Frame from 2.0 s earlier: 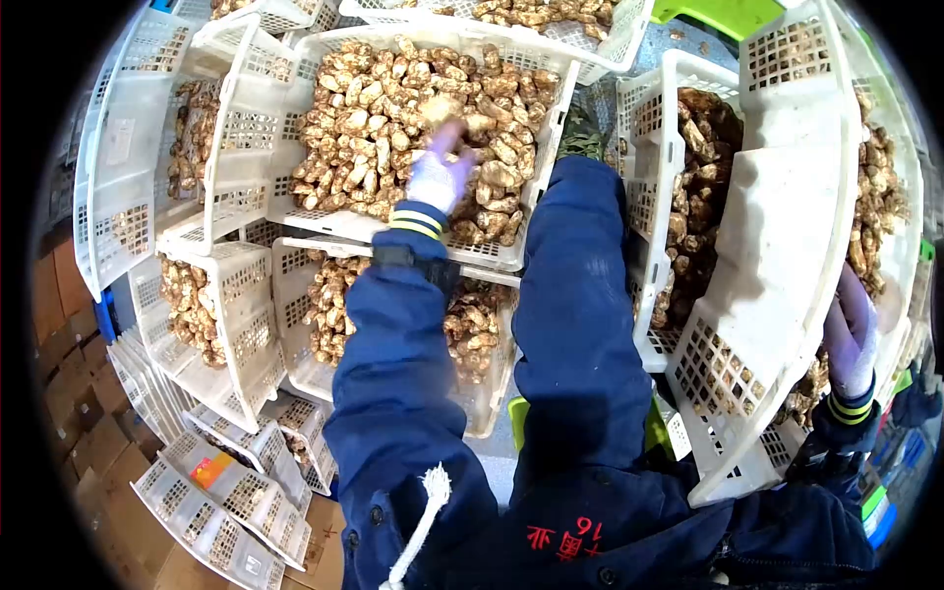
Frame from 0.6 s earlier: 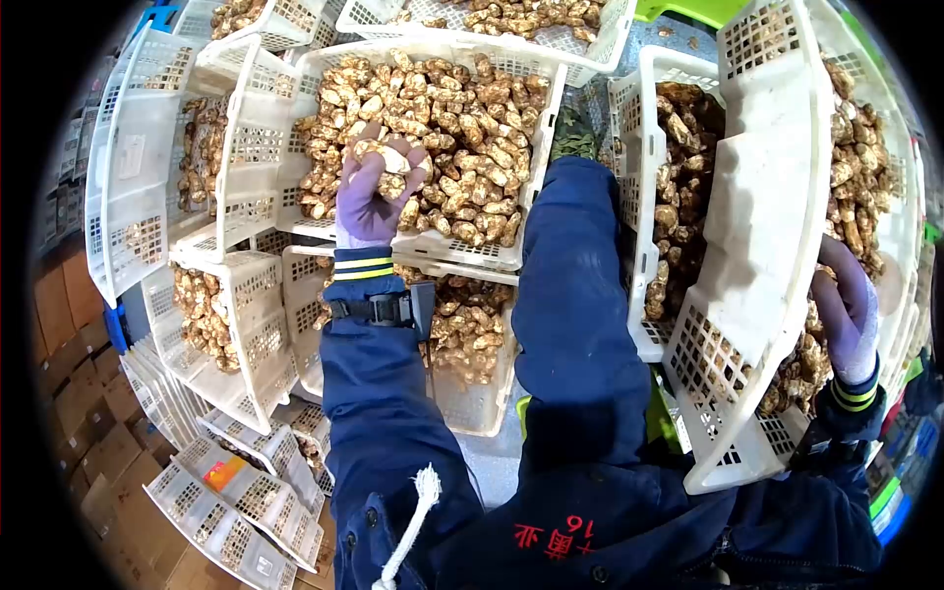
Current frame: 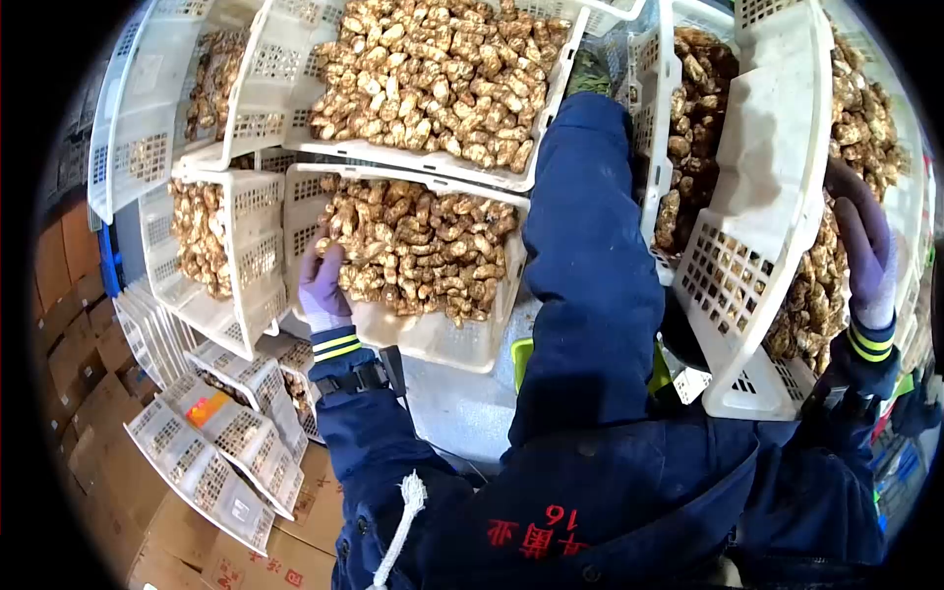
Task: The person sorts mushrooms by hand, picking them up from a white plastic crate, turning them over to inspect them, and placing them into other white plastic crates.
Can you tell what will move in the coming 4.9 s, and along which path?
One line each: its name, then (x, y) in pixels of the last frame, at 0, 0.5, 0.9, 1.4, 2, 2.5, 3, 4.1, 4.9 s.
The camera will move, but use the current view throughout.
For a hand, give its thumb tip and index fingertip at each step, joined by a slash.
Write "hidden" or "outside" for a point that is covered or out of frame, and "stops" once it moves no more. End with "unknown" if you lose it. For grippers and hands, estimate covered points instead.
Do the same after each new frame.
few pale mushrooms: (325, 245) (399, 259) hidden hidden hidden hidden hidden hidden hidden
slender cream mushroom: hidden hidden hidden (437, 112) (448, 123) (424, 138) hidden hidden hidden
left hand: (330, 249)/(325, 231) (381, 244)/(386, 223) (405, 110)/(383, 108) (454, 120)/(451, 105) (416, 110)/(447, 91) (421, 138)/(412, 113) (553, 72)/(536, 54) (385, 74)/(402, 71) (481, 93)/(456, 86)
right hand: (843, 202)/(829, 164) (840, 202)/(826, 164) (838, 204)/(822, 169) (842, 207)/(826, 171) (837, 205)/(823, 167) (836, 205)/(822, 168) (830, 205)/(813, 174) (833, 205)/(818, 167) (834, 202)/(818, 167)

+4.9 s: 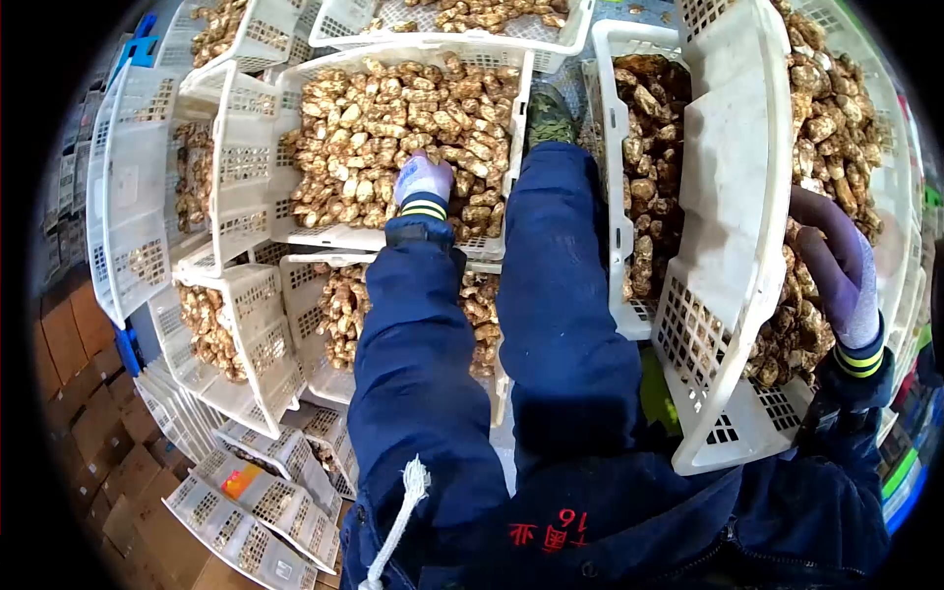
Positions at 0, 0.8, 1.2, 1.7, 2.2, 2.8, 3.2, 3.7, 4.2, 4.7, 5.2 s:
white plastic crate of mushrooms: (782, 214) (794, 216) (797, 222) (811, 231) (829, 269) (899, 351) (787, 175) stops
cream mushroom with round cap: hidden (402, 98) (483, 162) (476, 177) (438, 286) hidden hidden hidden hidden hidden hidden
large mushroom with wide flat cap: hidden hidden hidden hidden hidden hidden (842, 160) (925, 253) (928, 287) (927, 254) (920, 236)
left hand: (444, 164)/(420, 160) (370, 54)/(408, 64) (463, 171)/(457, 112) (460, 172)/(453, 124) (428, 276)/(432, 243) (937, 291)/(928, 242) (793, 125)/(763, 85) (922, 294)/(918, 265) unknown
right hand: (806, 235)/(787, 195) (821, 241)/(805, 198) (822, 254)/(807, 207) (836, 252)/(819, 206) (876, 233)/(868, 189) (853, 222)/(843, 195) (895, 244)/(884, 215) unknown

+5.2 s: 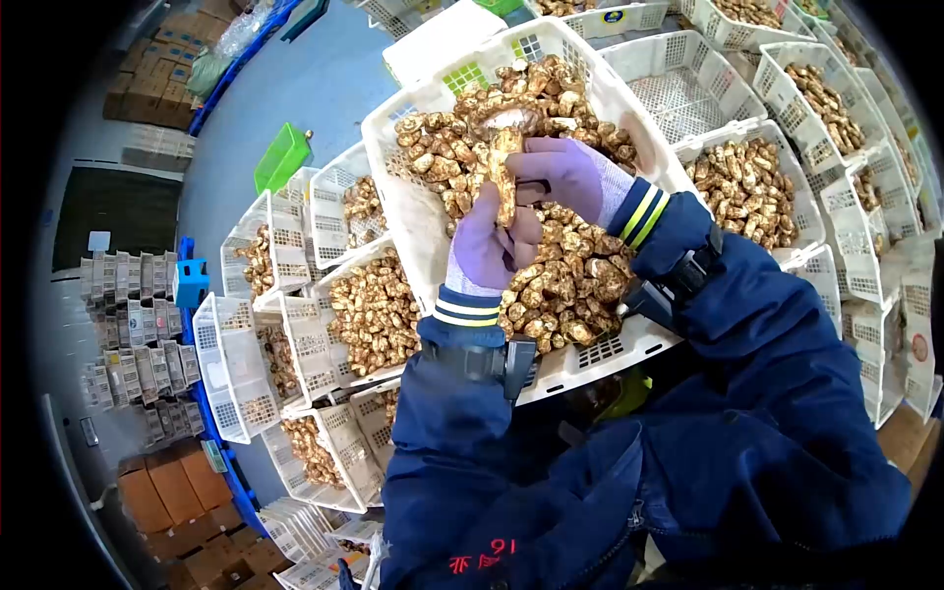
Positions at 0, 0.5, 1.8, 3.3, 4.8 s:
large mushroom with wide flat cap: (506, 155) (595, 121) (904, 333) hidden hidden
left hand: (486, 188)/(515, 187) (577, 210)/(551, 157) (661, 334)/(652, 312) (581, 206)/(571, 189) (461, 194)/(496, 167)
right hand: (522, 188)/(502, 180) (614, 220)/(626, 198) (897, 344)/(897, 347) (902, 213)/(898, 181) (522, 184)/(458, 135)

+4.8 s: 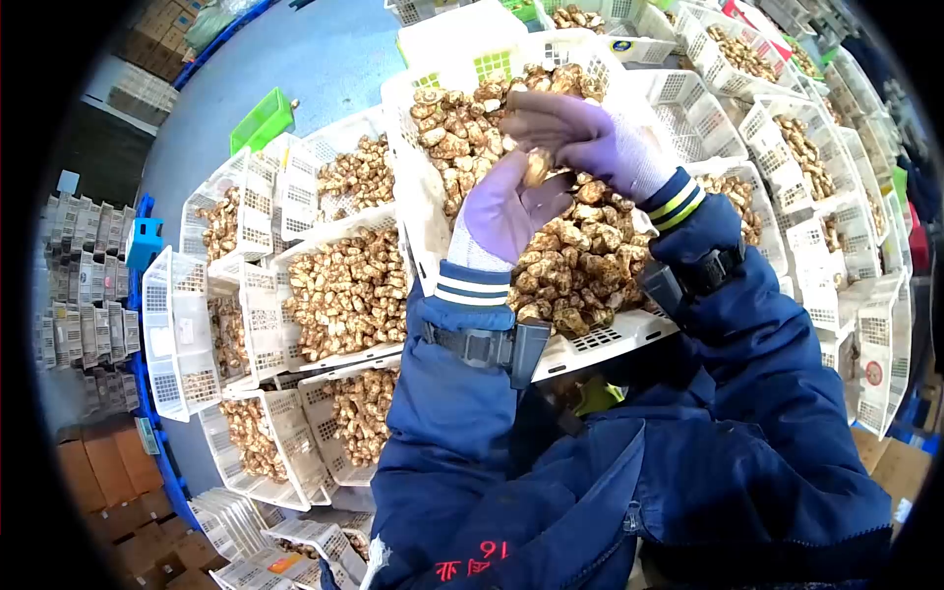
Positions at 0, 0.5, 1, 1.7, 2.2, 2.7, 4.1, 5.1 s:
small tan mushroom: (537, 165) (497, 164) hidden hidden hidden hidden hidden hidden
stubby white mushroom: hidden hidden hidden hidden hidden hidden (478, 285) (499, 311)
left hand: (505, 156)/(535, 143) (496, 179)/(482, 137) (291, 242)/(266, 240) (416, 191)/(424, 183) (441, 268)/(450, 233) (477, 281)/(477, 256) (458, 271)/(493, 247) (478, 269)/(520, 260)
right hand: (569, 158)/(518, 100) (605, 123)/(584, 98) (547, 157)/(535, 138) (566, 118)/(552, 106) (490, 141)/(490, 129) (487, 201)/(471, 181) (555, 189)/(537, 180) (538, 241)/(485, 210)

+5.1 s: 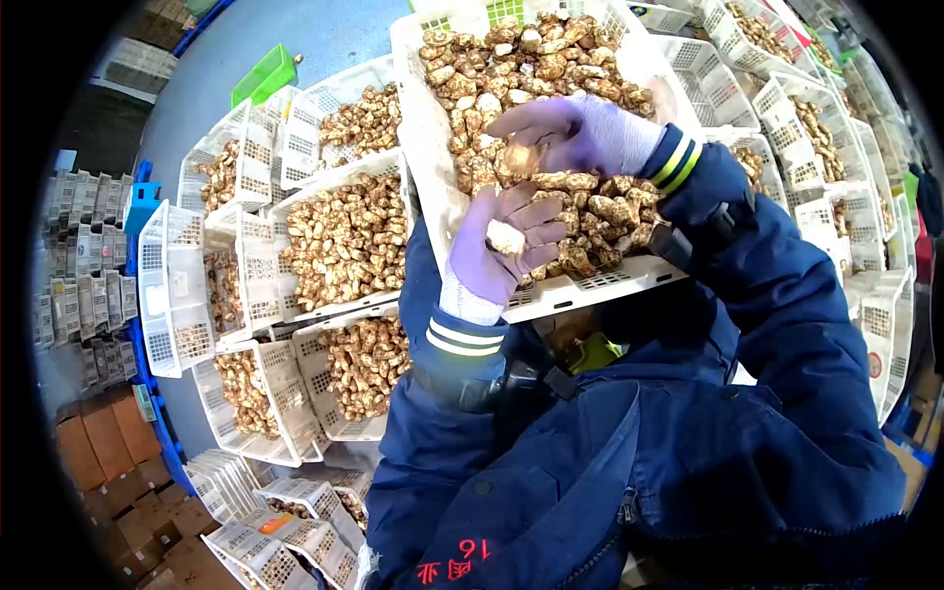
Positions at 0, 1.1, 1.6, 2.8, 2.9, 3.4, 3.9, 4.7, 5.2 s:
stubby white mushroom: (504, 237) (485, 247) (466, 166) (473, 178) (470, 188) hidden hidden hidden hidden
brown mottled mushroom: (518, 158) hidden (483, 144) (485, 153) (483, 163) (331, 71) hidden hidden hidden
small brown-capped mushroom: hidden hidden hidden (597, 47) (605, 73) (611, 65) (602, 74) hidden hidden
handful of small mushrooms: hidden hidden hidden hidden hidden hidden hidden (562, 123) (572, 142)
left hand: (484, 191)/(528, 186) (480, 201)/(490, 177) (426, 132)/(469, 107) (458, 152)/(467, 114) (462, 157)/(467, 124) (331, 57)/(329, 39) (481, 96)/(487, 86) (583, 122)/(576, 124) (597, 131)/(595, 123)
right hand: (548, 166)/(494, 132) (584, 156)/(563, 136) (519, 116)/(510, 103) (613, 56)/(591, 37) (618, 73)/(603, 61) (620, 69)/(607, 71) (611, 75)/(589, 77) (784, 210)/(777, 183) (722, 217)/(724, 184)

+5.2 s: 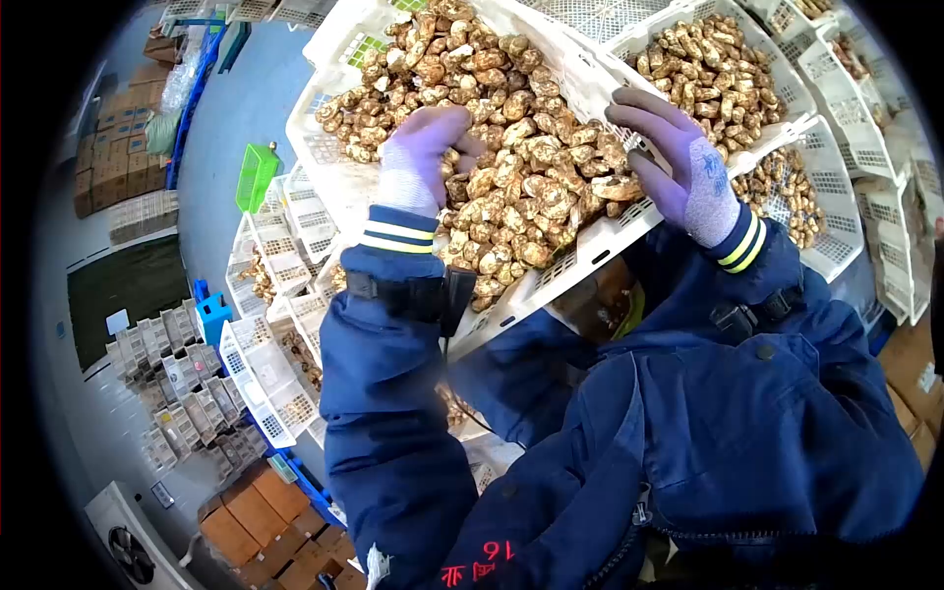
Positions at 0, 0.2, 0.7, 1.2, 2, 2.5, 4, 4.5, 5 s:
handful of small mushrooms: (450, 159) (448, 166) (442, 189) (286, 282) hidden hidden hidden hidden hidden
handful of stubby mushrooms: hidden hidden hidden hidden hidden hidden (445, 260) (420, 346) (488, 286)
left hand: (465, 134)/(466, 121) (527, 171)/(499, 153) (417, 159)/(467, 132) (286, 275)/(276, 266) (457, 222)/(471, 198) (559, 220)/(541, 193) (445, 271)/(452, 233) (369, 345)/(392, 282) (478, 280)/(472, 213)
right hand: (641, 154)/(618, 114) (639, 153)/(615, 112) (636, 152)/(615, 117) (632, 152)/(610, 116) (635, 153)/(615, 119) (635, 150)/(614, 116) (513, 292)/(510, 270) (534, 333)/(488, 306) (565, 268)/(517, 199)

